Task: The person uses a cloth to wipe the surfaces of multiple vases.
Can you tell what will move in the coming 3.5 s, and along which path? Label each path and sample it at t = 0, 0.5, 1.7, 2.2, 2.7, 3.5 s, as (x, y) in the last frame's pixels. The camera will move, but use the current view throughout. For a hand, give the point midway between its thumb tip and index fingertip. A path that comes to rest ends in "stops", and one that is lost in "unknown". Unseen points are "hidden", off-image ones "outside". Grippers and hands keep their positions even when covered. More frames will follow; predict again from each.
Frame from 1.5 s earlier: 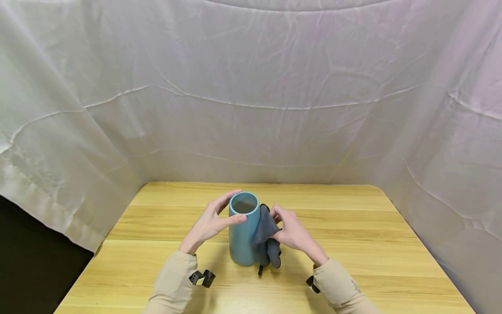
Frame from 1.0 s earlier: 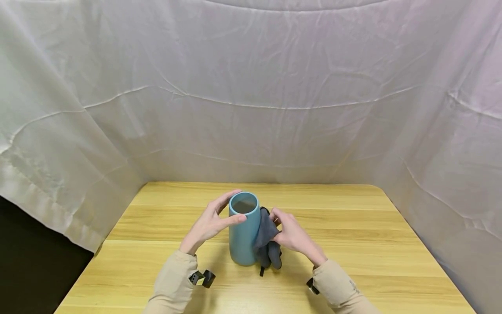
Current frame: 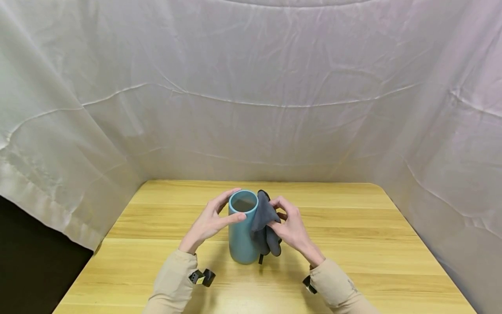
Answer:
dark gray cloth: (264, 224) (266, 230) (264, 228) (264, 228) (268, 237) hidden
right hand: (266, 214) (268, 221) (266, 216) (267, 217) (269, 228) unknown

